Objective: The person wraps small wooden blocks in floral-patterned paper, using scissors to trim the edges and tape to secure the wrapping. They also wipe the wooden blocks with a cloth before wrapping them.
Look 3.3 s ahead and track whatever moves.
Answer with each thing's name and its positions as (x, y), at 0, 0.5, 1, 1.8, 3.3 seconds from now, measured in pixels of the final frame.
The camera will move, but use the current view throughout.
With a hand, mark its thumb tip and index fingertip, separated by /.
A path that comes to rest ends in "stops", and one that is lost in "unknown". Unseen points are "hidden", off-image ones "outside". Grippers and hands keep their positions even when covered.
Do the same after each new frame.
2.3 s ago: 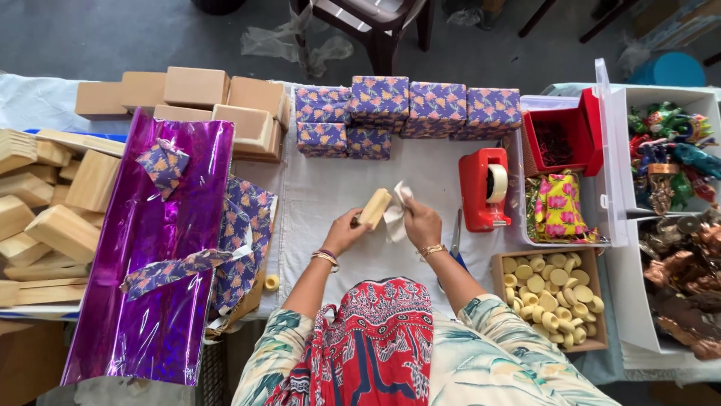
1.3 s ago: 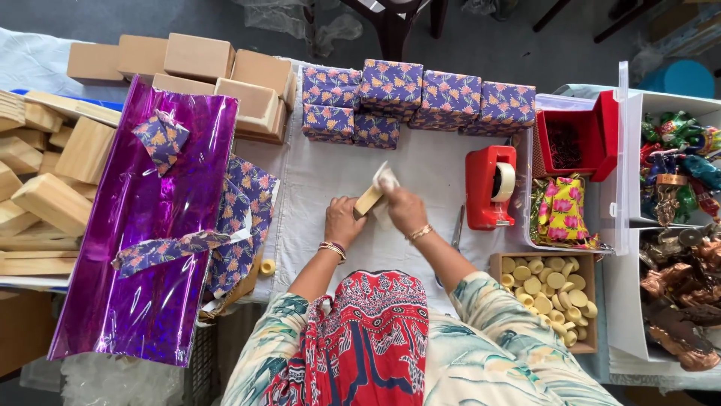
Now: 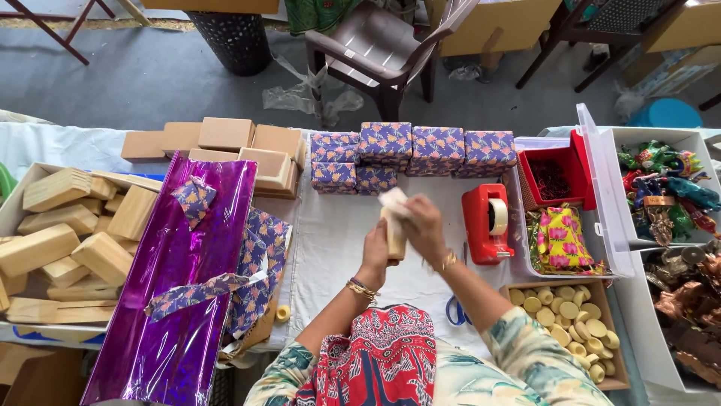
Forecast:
wooden block base with two round holes: (392, 239) (385, 207) (392, 218) (385, 210) (393, 209)
plain wooden block lid: (398, 239) (393, 205) (396, 215) (393, 209) (401, 208)
white wiping cloth: (395, 203) (381, 228) (413, 218) (389, 240) (391, 248)
left hand: (378, 221)/(393, 222) (374, 210)/(394, 215) (405, 231)/(402, 213) (376, 225)/(393, 215) (372, 227)/(390, 213)
right hand: (395, 229)/(388, 215) (399, 230)/(392, 217) (416, 219)/(412, 214) (404, 240)/(400, 226) (394, 256)/(390, 242)

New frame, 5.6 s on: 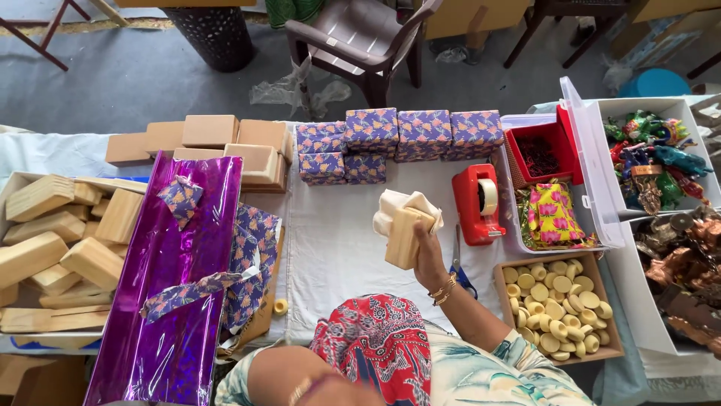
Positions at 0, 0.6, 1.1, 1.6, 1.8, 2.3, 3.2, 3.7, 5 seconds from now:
wooden block base with two round holes: (408, 236) (365, 209) (374, 225) (390, 235) (365, 210) (397, 242) (391, 247) (388, 242) (384, 226)
plain wooden block lid: (402, 239) (372, 208) (377, 228) (393, 238) (367, 212) (399, 246) (395, 253) (395, 248) (399, 232)
white wiping cloth: (403, 209) (369, 209) (390, 192) (391, 188) (371, 249) (404, 188) (388, 205) (401, 189) (405, 228)
right hand: (414, 225)/(407, 212) (375, 226)/(374, 210) (388, 209)/(390, 200) (388, 211)/(389, 207) (371, 257)/(366, 244) (402, 196)/(400, 197) (377, 232)/(382, 223) (392, 199)/(393, 194) (396, 235)/(393, 230)

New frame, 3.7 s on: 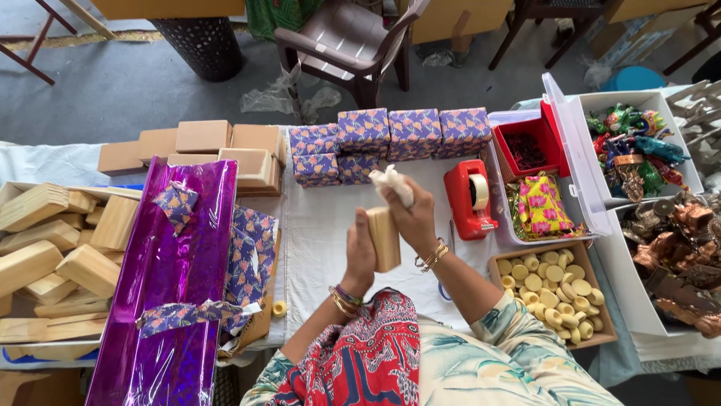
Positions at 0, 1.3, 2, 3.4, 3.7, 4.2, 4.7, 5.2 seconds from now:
wooden block base with two round holes: (381, 239) (379, 222) (346, 210) (361, 240) stops
plain wooden block lid: (388, 238) (394, 220) (395, 256) (391, 235) (383, 231) (368, 223) stops
white wiping cloth: (392, 184) (399, 223) (380, 215) (456, 251) stops
floral wrapping paper sheet: (251, 255) (251, 255) (251, 255) (251, 255) (251, 255) (228, 233) (232, 227) (275, 205)
shiny purple foil sheet: (169, 282) (169, 282) (169, 282) (169, 282) (169, 282) (150, 271) (141, 269) (141, 268)
left hand: (360, 214)/(386, 225) (386, 217)/(374, 202) (311, 194)/(341, 185) (307, 233)/(305, 224) (223, 250)/(211, 242) (240, 257)/(209, 227) (195, 249)/(186, 228) (222, 242)/(195, 227)
right hand: (384, 193)/(384, 189) (388, 230)/(385, 225) (381, 244)/(373, 226) (394, 246)/(385, 222) (381, 239)/(368, 211) (256, 241)/(261, 242) (293, 200)/(284, 194) (344, 182)/(344, 186)

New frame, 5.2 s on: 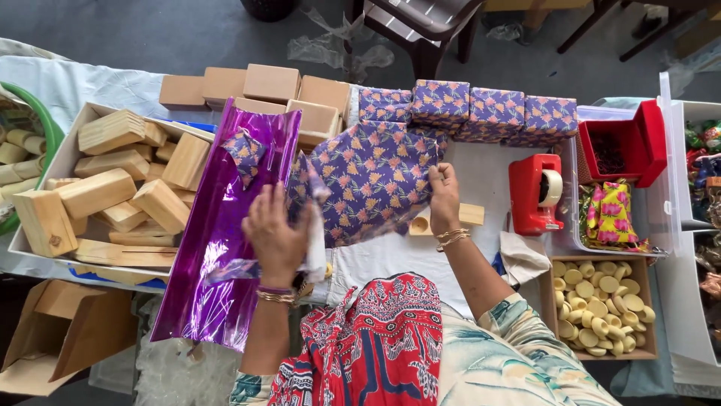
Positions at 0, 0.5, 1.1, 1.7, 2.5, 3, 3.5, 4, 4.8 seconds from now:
wooden block base with two round holes: (421, 226) (421, 226) (421, 226) (421, 226) (421, 226) (421, 226) (421, 226) (421, 226) (438, 236)
floral wrapping paper sheet: (372, 180) (367, 172) (371, 193) (338, 184) (370, 161) (435, 164) (508, 148) (434, 185) (399, 191)
floral wrapping paper sheet with small tear: hidden hidden hidden (286, 250) (286, 250) (338, 225) (231, 202) (282, 223) (271, 224)
irregular floral wrapping paper piece: (306, 214) (298, 220) (271, 210) (290, 214) (237, 212) (221, 229) (209, 239) (195, 249) (215, 232)
left hand: (301, 206)/(276, 186) (299, 234)/(283, 194) (325, 255)/(281, 207) (256, 223)/(239, 208) (197, 203)/(152, 190) (333, 219)/(327, 206) (213, 204)/(188, 189) (278, 217)/(253, 185) (368, 181)/(367, 171)
right hand: (432, 166)/(430, 170) (409, 177)/(407, 175) (410, 185)/(440, 153) (358, 232)/(351, 221) (412, 147)/(404, 139) (463, 121)/(457, 111) (555, 147)/(541, 124) (484, 188)/(472, 172) (438, 242)/(447, 211)

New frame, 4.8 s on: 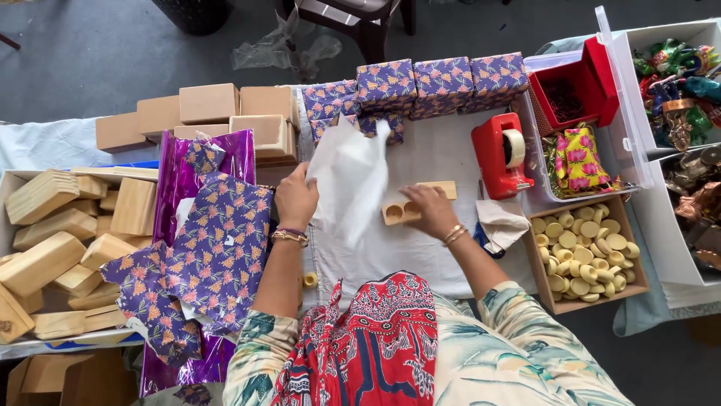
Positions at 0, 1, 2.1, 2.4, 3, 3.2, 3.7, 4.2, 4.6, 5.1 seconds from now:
wooden block base with two round holes: (401, 212) (423, 217) (430, 214) (429, 211) (416, 184) (410, 186) (410, 186) (410, 187) (409, 188) (415, 199)
floral wrapping paper sheet: (349, 178) (355, 171) (355, 163) stops
small round wooden cup: hidden hidden hidden hidden (539, 198) (493, 198) (400, 196) stops
small round wooden cup: hidden hidden hidden hidden (553, 208) (514, 203) (434, 193) (419, 185) (422, 191) (422, 191)
left hand: (315, 175)/(312, 165) (364, 207)/(370, 195) (413, 227)/(416, 213) (408, 228)/(416, 213) (408, 193)/(403, 177) (409, 187)/(417, 187) (396, 200)/(395, 193) (398, 208)/(394, 190) (396, 210)/(390, 185) (395, 216)/(396, 193)
right hand: (404, 217)/(406, 184) (461, 220)/(480, 185) (558, 232)/(571, 217) (559, 228)/(565, 218) (533, 213)/(535, 200) (431, 201)/(423, 187) (422, 202)/(433, 192) (416, 194)/(420, 191) (441, 192)/(447, 175) (453, 189)/(441, 175)

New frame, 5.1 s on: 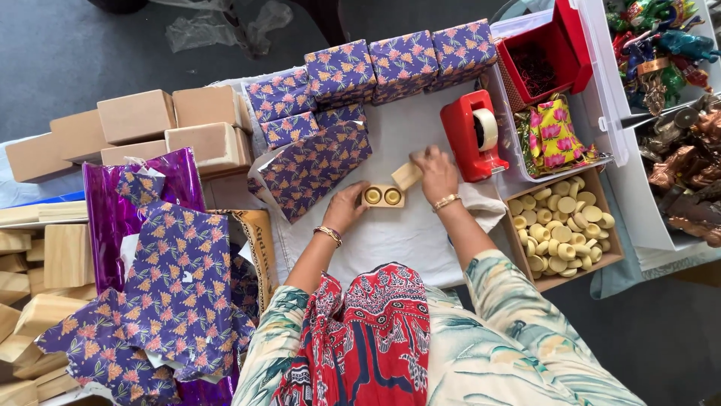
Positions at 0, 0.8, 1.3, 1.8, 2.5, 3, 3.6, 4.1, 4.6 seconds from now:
wooden block base with two round holes: (383, 196) (381, 210) (419, 197) (357, 213) (361, 218) (378, 226) (370, 230) (376, 226) (377, 227)
plain wooden block lid: (408, 174) (380, 207) (420, 195) (355, 211) (360, 217) (377, 224) (368, 224) (375, 224) (375, 225)
floral wrapping paper sheet: (313, 167) (313, 167) (323, 180) (353, 195) (356, 192) (356, 192) (351, 188) stops
left hand: (367, 207)/(366, 182) (368, 199)/(356, 164) (349, 209)/(349, 199) (381, 261)/(385, 251) (361, 236)/(354, 219) (366, 235)/(369, 212) (360, 237)/(356, 226) (359, 236)/(356, 222) (352, 243)/(352, 227)
right hand: (426, 170)/(411, 157) (389, 223)/(386, 188) (421, 211)/(433, 190) (374, 218)/(372, 188) (389, 217)/(387, 194) (410, 258)/(390, 217) (393, 221)/(396, 215) stops

